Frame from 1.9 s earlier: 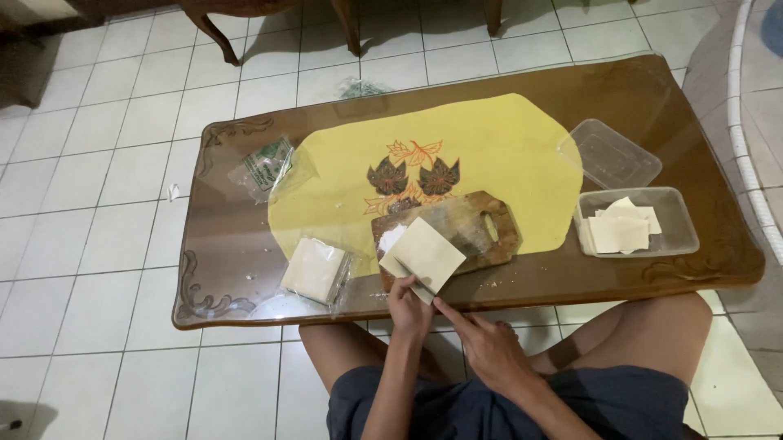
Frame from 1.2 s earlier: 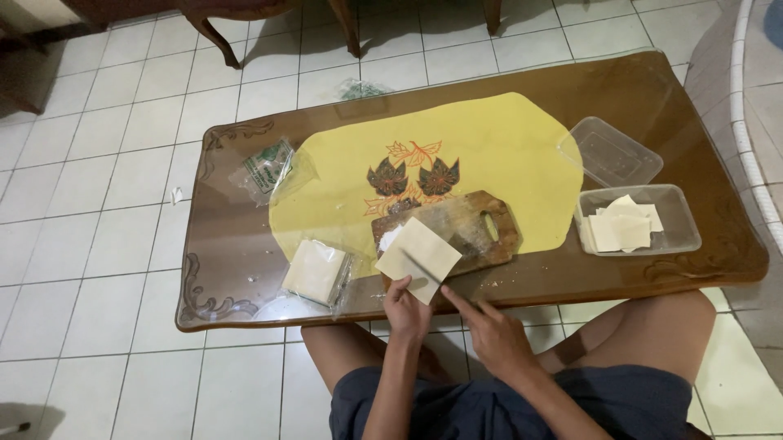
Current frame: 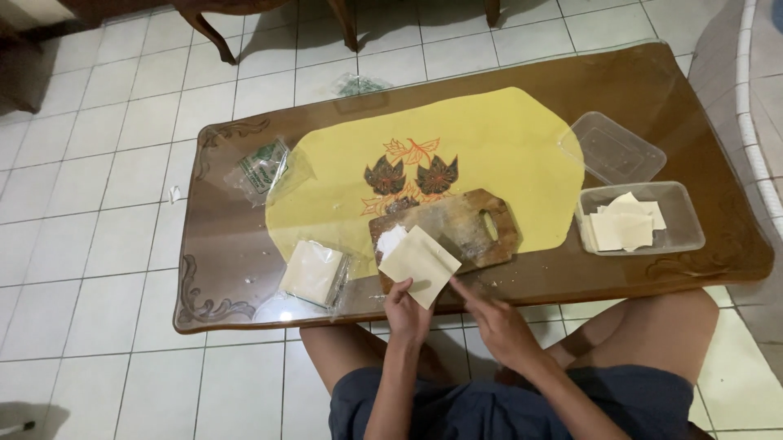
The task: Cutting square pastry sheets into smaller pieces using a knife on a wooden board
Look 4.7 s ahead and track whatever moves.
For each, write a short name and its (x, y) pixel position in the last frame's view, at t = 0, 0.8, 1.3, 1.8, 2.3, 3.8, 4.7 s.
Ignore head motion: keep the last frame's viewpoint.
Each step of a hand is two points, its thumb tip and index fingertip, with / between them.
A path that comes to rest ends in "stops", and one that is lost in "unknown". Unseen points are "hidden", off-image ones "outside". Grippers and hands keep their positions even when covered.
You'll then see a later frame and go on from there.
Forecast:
black-handled knife: (451, 277) (477, 262) (499, 226) (475, 211) (466, 267) (447, 274) (490, 205)
small stack of square pastry sheets: (420, 265) (422, 266) (447, 266) (450, 262) (432, 257) (414, 261) (442, 252)
left hand: (408, 283)/(416, 261) (407, 278)/(408, 258) (386, 275)/(417, 246) (430, 267)/(446, 257) (420, 266)/(431, 251) (406, 272)/(414, 252) (434, 271)/(440, 253)
right hand: (473, 312)/(453, 277) (484, 290)/(485, 260) (479, 263)/(506, 232) (482, 244)/(483, 214) (495, 292)/(483, 271) (466, 291)/(456, 273) (476, 245)/(487, 247)

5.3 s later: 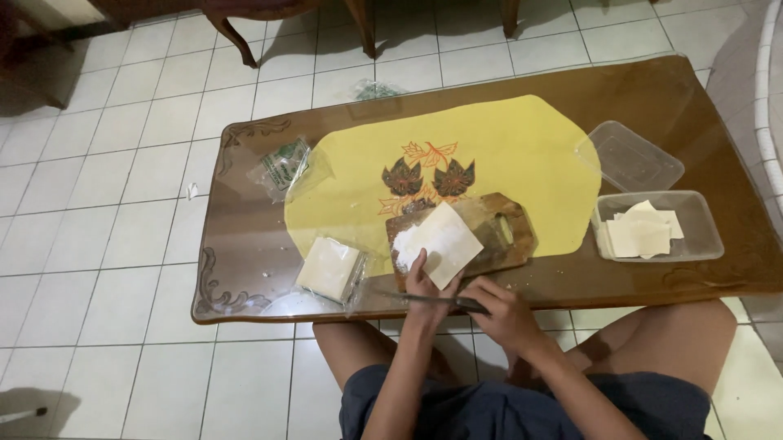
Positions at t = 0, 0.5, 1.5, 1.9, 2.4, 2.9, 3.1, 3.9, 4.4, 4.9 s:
black-handled knife: (440, 301) (456, 284) (468, 274) (479, 272) (483, 270) (468, 275) (458, 282) (466, 271) (470, 268) (459, 279)
small stack of square pastry sheets: (443, 244) (445, 253) (440, 254) (445, 258) (445, 261) (438, 264) stops
left hand: (422, 241)/(442, 244) (426, 265)/(441, 248) (445, 283)/(432, 254) (446, 286)/(434, 257) (446, 289)/(434, 261) (440, 266)/(445, 240) (440, 269)/(445, 242) (437, 271)/(441, 246) (437, 279)/(440, 252) (437, 279)/(440, 250)
right hand: (465, 301)/(461, 302) (475, 305)/(476, 298) (487, 288)/(488, 287) (498, 285)/(497, 281) (498, 280)/(499, 278) (483, 286)/(486, 281) (472, 295)/(475, 290) (484, 283)/(485, 283) (488, 279)/(489, 275) (478, 292)/(477, 283)

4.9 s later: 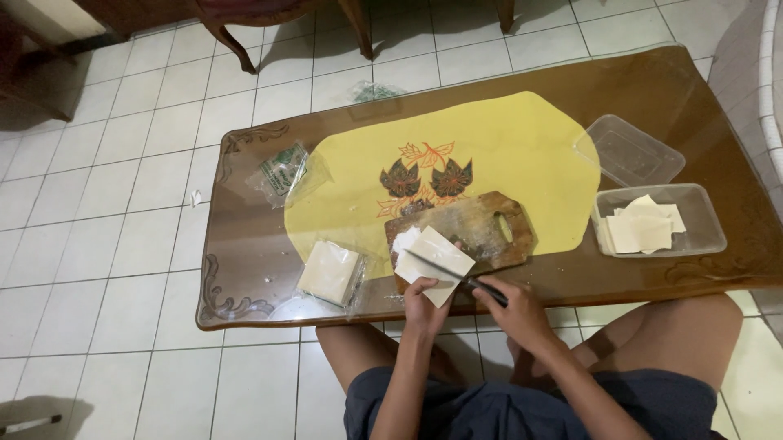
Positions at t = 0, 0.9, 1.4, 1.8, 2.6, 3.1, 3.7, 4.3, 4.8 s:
black-handled knife: (460, 277) (470, 264) (459, 273) (468, 265) (468, 267) (462, 269) (458, 277) (462, 271) (451, 280)
right hand: (479, 290)/(478, 282) (484, 277)/(486, 272) (476, 287)/(477, 280) (483, 274)/(485, 270) (481, 277)/(484, 271) (476, 280)/(479, 273) (467, 288)/(470, 284) (470, 281)/(472, 275) (461, 288)/(463, 282)

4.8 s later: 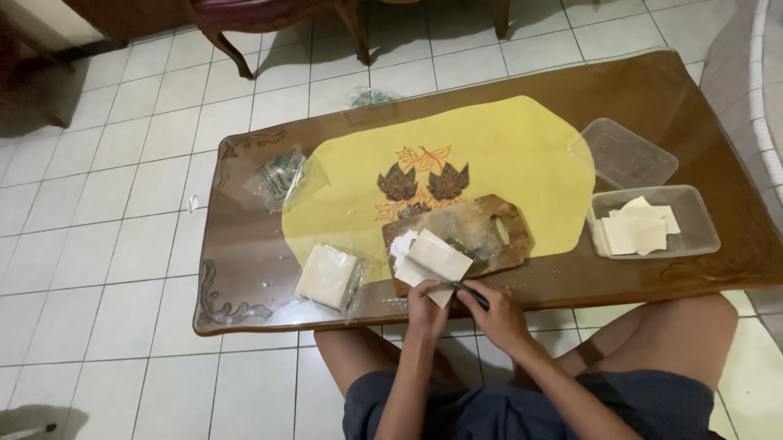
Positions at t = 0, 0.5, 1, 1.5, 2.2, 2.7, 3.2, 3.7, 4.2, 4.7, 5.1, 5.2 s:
black-handled knife: (450, 282) (454, 284) (459, 276) (453, 287) (452, 286) (463, 271) (464, 275) (454, 281) (462, 272) (465, 270) stops
right hand: (460, 291)/(462, 285) (465, 293)/(468, 286) (469, 289)/(472, 284) (466, 303)/(469, 290) (465, 294)/(466, 285) (474, 282)/(478, 276) (479, 286)/(477, 281) (467, 293)/(468, 285) (470, 284)/(473, 278) (474, 281)/(475, 276) stops

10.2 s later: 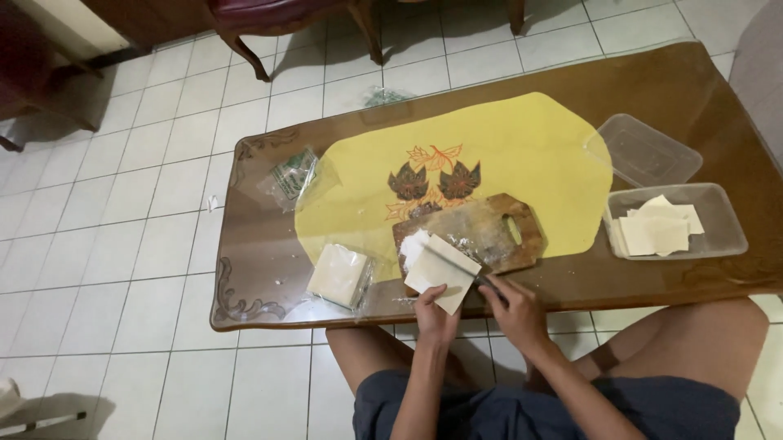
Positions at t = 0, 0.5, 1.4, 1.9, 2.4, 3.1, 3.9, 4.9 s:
black-handled knife: (475, 276) (466, 286) (478, 270) (470, 283) (466, 285) (479, 268) (503, 226) (472, 248)
small stack of square pastry sheets: (442, 273) (439, 274) (438, 275) (436, 273) (438, 273) (435, 276) (455, 264) (446, 272)
right hand: (482, 289)/(485, 277) (476, 301)/(478, 283) (487, 291)/(490, 274) (483, 299)/(486, 283) (481, 302)/(482, 284) (488, 283)/(489, 272) (483, 266)/(495, 257) (473, 260)/(491, 273)

